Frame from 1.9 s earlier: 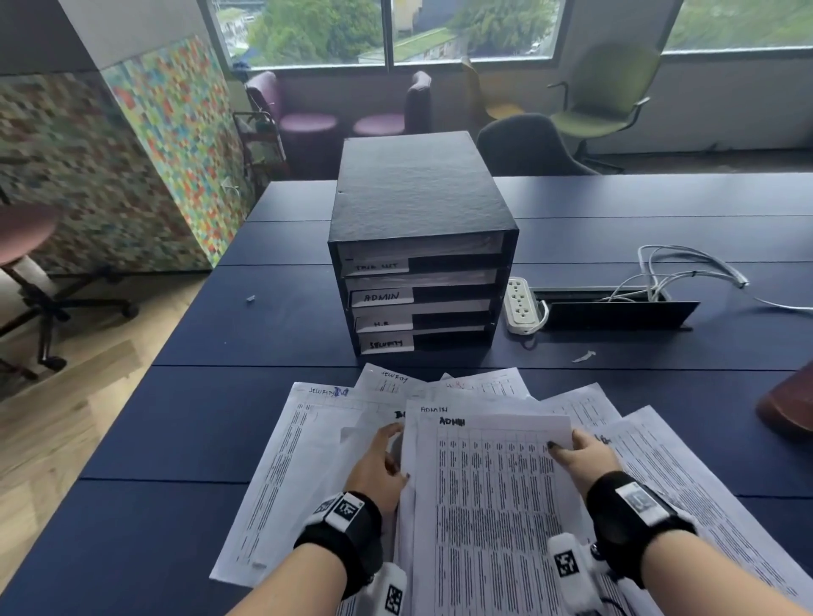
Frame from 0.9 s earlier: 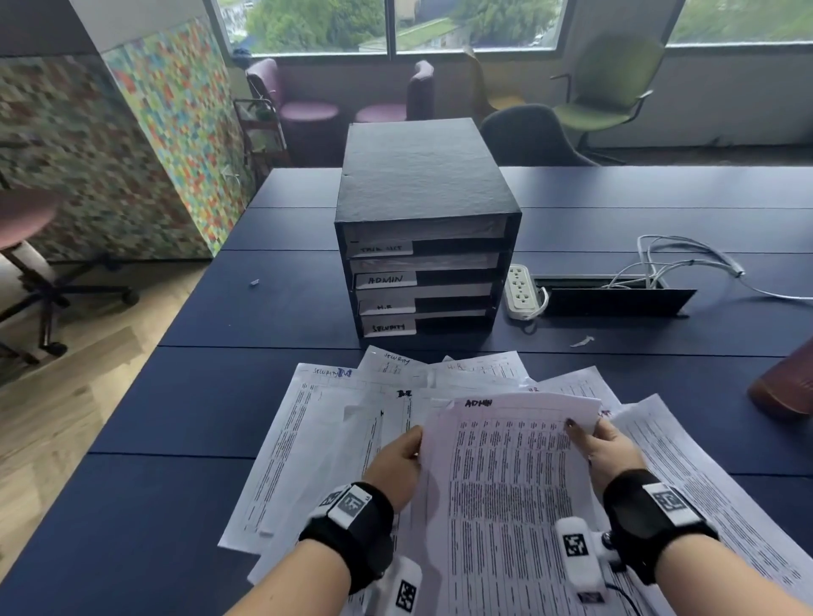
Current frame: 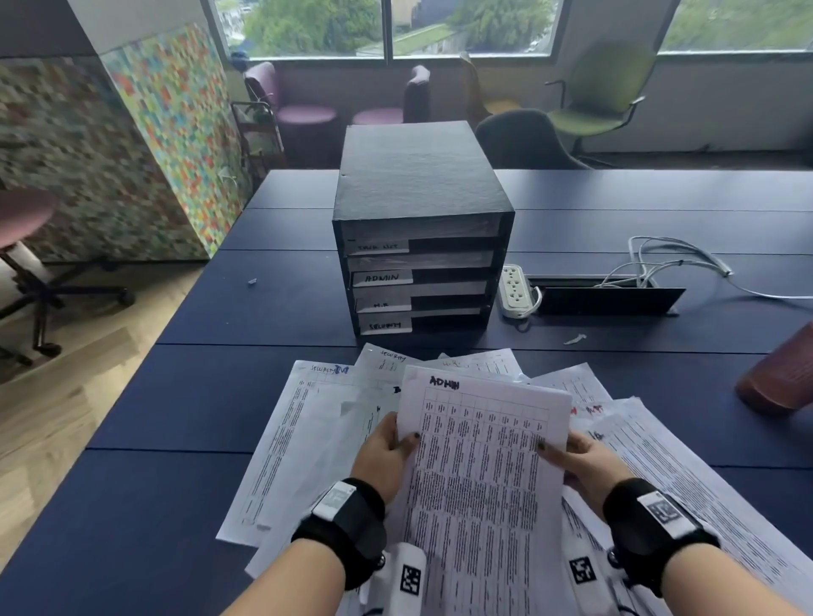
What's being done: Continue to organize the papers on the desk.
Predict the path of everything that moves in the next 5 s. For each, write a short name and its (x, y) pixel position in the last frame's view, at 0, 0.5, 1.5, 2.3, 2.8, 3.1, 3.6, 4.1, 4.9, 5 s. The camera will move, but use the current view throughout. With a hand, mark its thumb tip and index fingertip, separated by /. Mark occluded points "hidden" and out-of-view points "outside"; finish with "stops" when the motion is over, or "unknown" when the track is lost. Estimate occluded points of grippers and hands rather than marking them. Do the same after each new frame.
stack of printed sheets headed ADMIN: (480, 495) (488, 499) (517, 509) (524, 507) (525, 509) (527, 510) (525, 507) (515, 508) (427, 501) (414, 497)
printed sheet headed HR: hidden (683, 496) (683, 496) (683, 496) (683, 496) (683, 496) (683, 496) (683, 496) (683, 496) (591, 495)
printed sheet headed HR: hidden hidden hidden hidden hidden hidden (440, 466) (400, 496) hidden hidden
left hand: (416, 434)/(422, 421) (411, 433)/(421, 433) (410, 452)/(415, 435) (403, 423)/(433, 450) (450, 455)/(453, 445) (446, 448)/(421, 440) (422, 449)/(434, 459) (329, 403)/(337, 431) (362, 450)/(368, 451) (338, 453)/(349, 454)
right hand: (540, 459)/(527, 433) (534, 466)/(532, 447) (569, 474)/(563, 462) (569, 476)/(566, 457) (572, 479)/(570, 461) (574, 482)/(569, 461) (575, 473)/(575, 457) (560, 461)/(559, 446) (530, 444)/(529, 432) (572, 436)/(575, 418)

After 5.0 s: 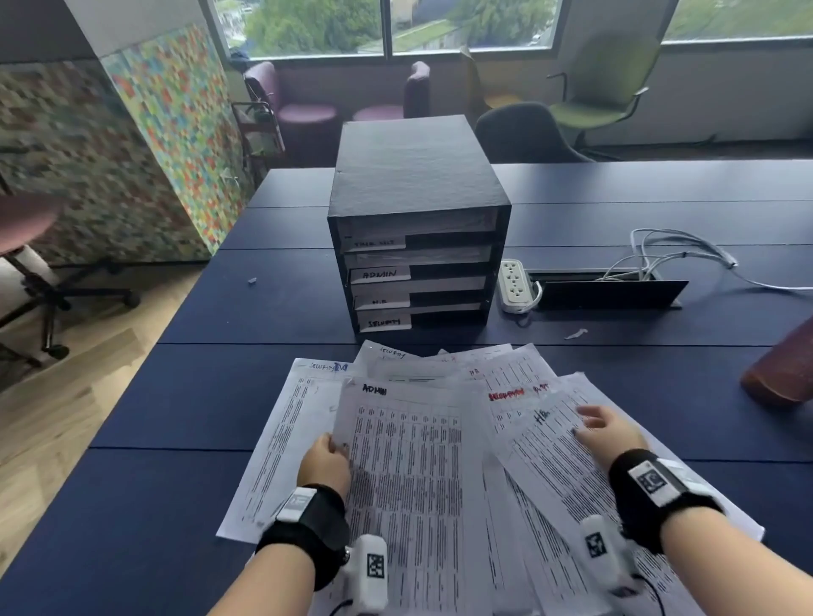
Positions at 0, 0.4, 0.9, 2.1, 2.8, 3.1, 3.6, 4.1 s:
stack of printed sheets headed ADMIN: (413, 493) (404, 489) (401, 487) (371, 481) (392, 475) (436, 471) (536, 494) (547, 509)
printed sheet headed HR: (584, 489) (589, 491) (595, 454) (461, 481) (504, 473) (569, 487) (593, 378) (596, 392)
left hand: (337, 449)/(348, 451) (325, 453)/(336, 454) (322, 448)/(334, 453) (306, 439)/(317, 439) (322, 433)/(335, 431) (361, 425)/(375, 423) (460, 449)/(472, 444) (443, 428)/(434, 416)
right hand: (572, 431)/(576, 413) (611, 459)/(634, 434) (641, 418)/(640, 419) (509, 448)/(526, 446) (545, 438)/(549, 435) (604, 454)/(623, 447) (576, 423)/(585, 404) (592, 457)/(588, 435)

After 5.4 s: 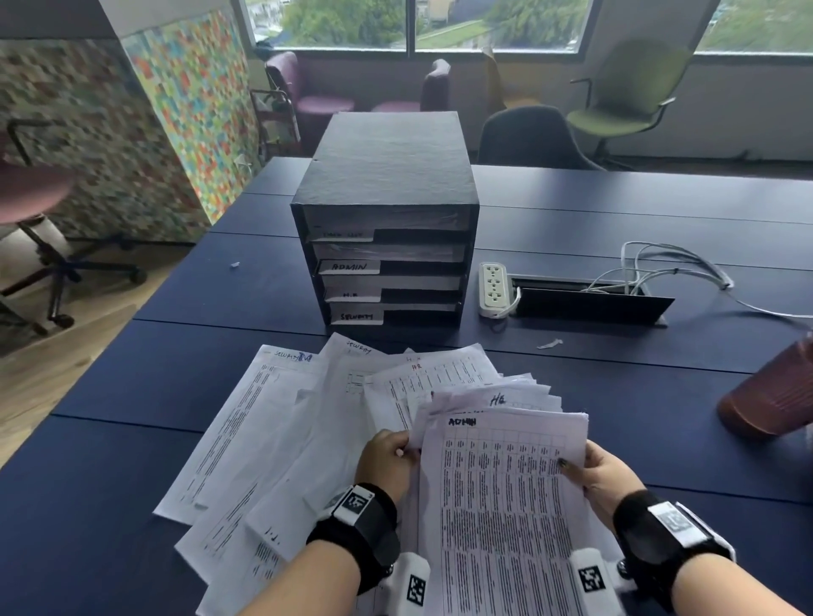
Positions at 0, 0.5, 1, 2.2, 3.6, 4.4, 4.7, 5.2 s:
stack of printed sheets headed ADMIN: (503, 521) (499, 523) (507, 520) (506, 519) (506, 519) (493, 522) (485, 518) (489, 513)
printed sheet headed SECURITY: hidden hidden hidden hidden (315, 462) (323, 429) (327, 424) (340, 387)
left hand: (412, 452)/(425, 448) (408, 445)/(412, 439) (408, 434)/(401, 416) (392, 446)/(361, 419) (391, 427)/(388, 428) (352, 448)/(321, 429) (347, 447)/(318, 425) (300, 346)/(306, 350)
right hand: (563, 475)/(548, 442) (556, 472)/(542, 443) (563, 473)/(551, 444) (550, 464)/(551, 443) (559, 469)/(553, 445) (525, 467)/(531, 456) (527, 479)/(526, 461) (528, 475)/(525, 458)

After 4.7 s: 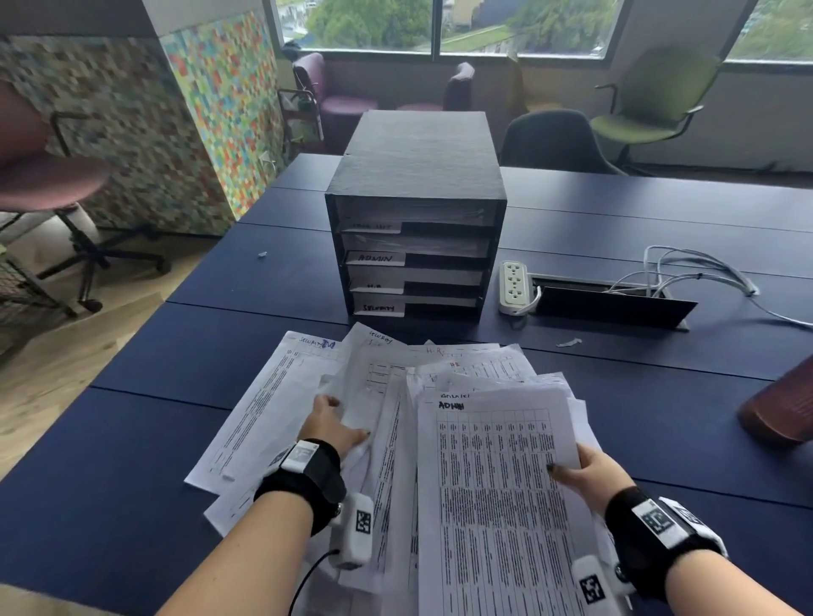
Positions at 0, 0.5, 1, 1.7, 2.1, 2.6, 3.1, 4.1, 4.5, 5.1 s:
stack of printed sheets headed ADMIN: (500, 505) (504, 502) (504, 524) (511, 533) (504, 555) (534, 495) (523, 497) (517, 499) (516, 496) (458, 549)
printed sheet headed SECURITY: (349, 406) (368, 369) (477, 413) (442, 416) (449, 450) (358, 367) (432, 434) (485, 361) stops
Security sheet with small red mark: hidden hidden hidden hidden hidden hidden (317, 456) (368, 378) (324, 300) (422, 430)
left hand: (368, 430)/(340, 408) (331, 327)/(336, 331) (378, 394)/(395, 388) (376, 424)/(335, 371) (402, 385)/(390, 383) (287, 363)/(295, 361) (411, 443)/(424, 435) (314, 387)/(321, 399) (235, 316)/(241, 319) (341, 439)/(329, 431)
right hand: (544, 470)/(543, 453) (544, 467)/(541, 450) (558, 439)/(527, 438) (553, 449)/(546, 436) (545, 454)/(525, 425) (593, 465)/(577, 441) (570, 451)/(563, 445) (567, 464)/(562, 450) (566, 459)/(563, 445) (529, 437)/(527, 429)

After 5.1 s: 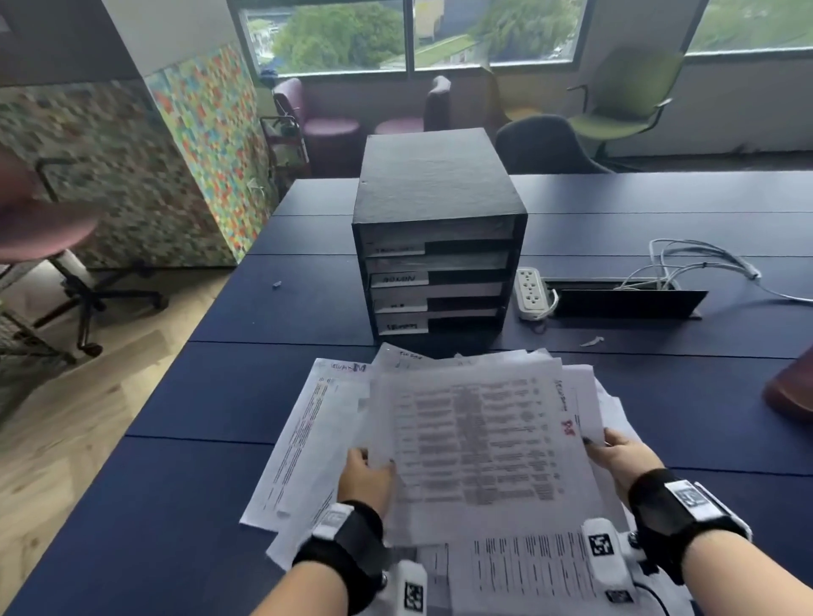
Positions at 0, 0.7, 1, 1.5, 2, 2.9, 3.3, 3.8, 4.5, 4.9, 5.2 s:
stack of printed sheets headed ADMIN: (521, 559) (580, 470) (572, 501) (573, 501) (579, 508) (571, 491) (574, 488) (581, 494) (555, 504) stops
Security sheet with small red mark: (473, 445) (471, 510) (405, 395) (445, 407) (482, 466) (482, 452) (482, 452) hidden hidden hidden hidden
H.R. sheet with black crossed-out heading: (409, 432) (409, 432) (409, 432) (409, 432) (409, 432) (409, 432) (409, 432) (409, 432) (409, 432) (404, 458) (389, 445)
left hand: (392, 462)/(379, 455) (402, 446)/(403, 440) (330, 408)/(340, 404) (379, 434)/(392, 420) (458, 460)/(449, 448) (452, 416)/(427, 405) (449, 417)/(457, 400) (467, 416)/(478, 437) (372, 446)/(352, 432) (383, 436)/(380, 417) (360, 427)/(369, 431)
right hand: (574, 440)/(570, 432) (607, 458)/(600, 446) (627, 471)/(619, 460) (632, 476)/(620, 461) (633, 476)/(624, 464) (625, 465)/(616, 456) (626, 463)/(617, 453) (625, 464)/(620, 455) (602, 470)/(600, 463) (604, 472)/(606, 466) (607, 479)/(603, 465)

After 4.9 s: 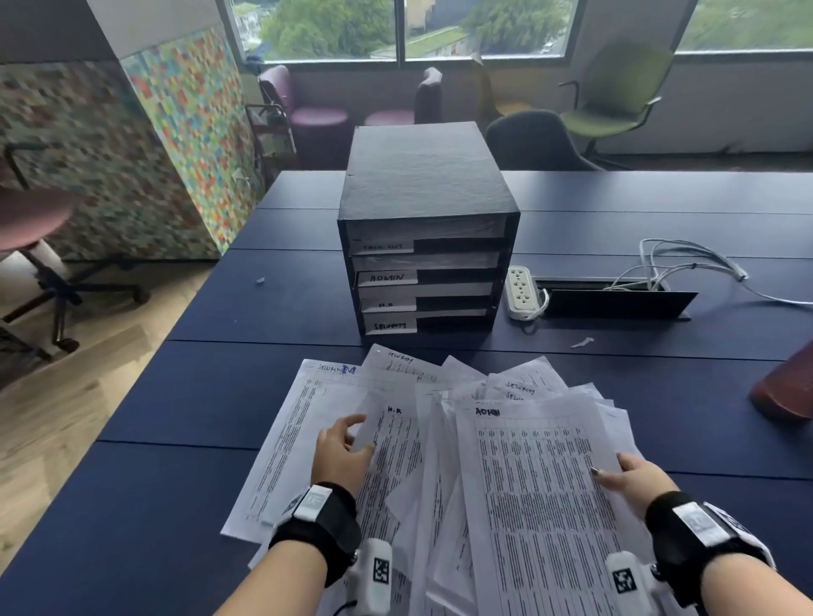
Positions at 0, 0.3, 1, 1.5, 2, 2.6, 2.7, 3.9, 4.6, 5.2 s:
stack of printed sheets headed ADMIN: (540, 511) (543, 509) (575, 495) (577, 502) (545, 506) (543, 506) (542, 506) (547, 507) (538, 505) (540, 507)
H.R. sheet with black crossed-out heading: (387, 476) (377, 457) (368, 373) (400, 459) (450, 500) (433, 507) (433, 507) hidden hidden hidden
Security sheet with red crossed-out heading: hidden hidden (338, 559) (338, 559) (338, 559) (371, 491) (370, 488) (439, 500) (428, 506) (428, 506)
sheet with blank white back: (318, 441) (318, 441) (318, 441) (318, 441) (318, 441) (318, 441) (318, 441) (318, 441) (352, 464) (507, 394)
left hand: (368, 441)/(366, 421) (345, 432)/(354, 436) (297, 324)/(302, 321) (338, 404)/(347, 403) (437, 457)/(440, 449) (359, 452)/(356, 445) (345, 440)/(342, 443) (411, 447)/(419, 430) (324, 435)/(311, 427) (397, 340)/(404, 343)
right hand: (592, 475)/(594, 469) (595, 483)/(591, 469) (618, 490)/(613, 467) (618, 504)/(609, 471) (598, 484)/(594, 472) (596, 492)/(590, 473) (595, 489)/(589, 470) (602, 481)/(597, 466) (588, 480)/(590, 482) (591, 482)/(595, 483)

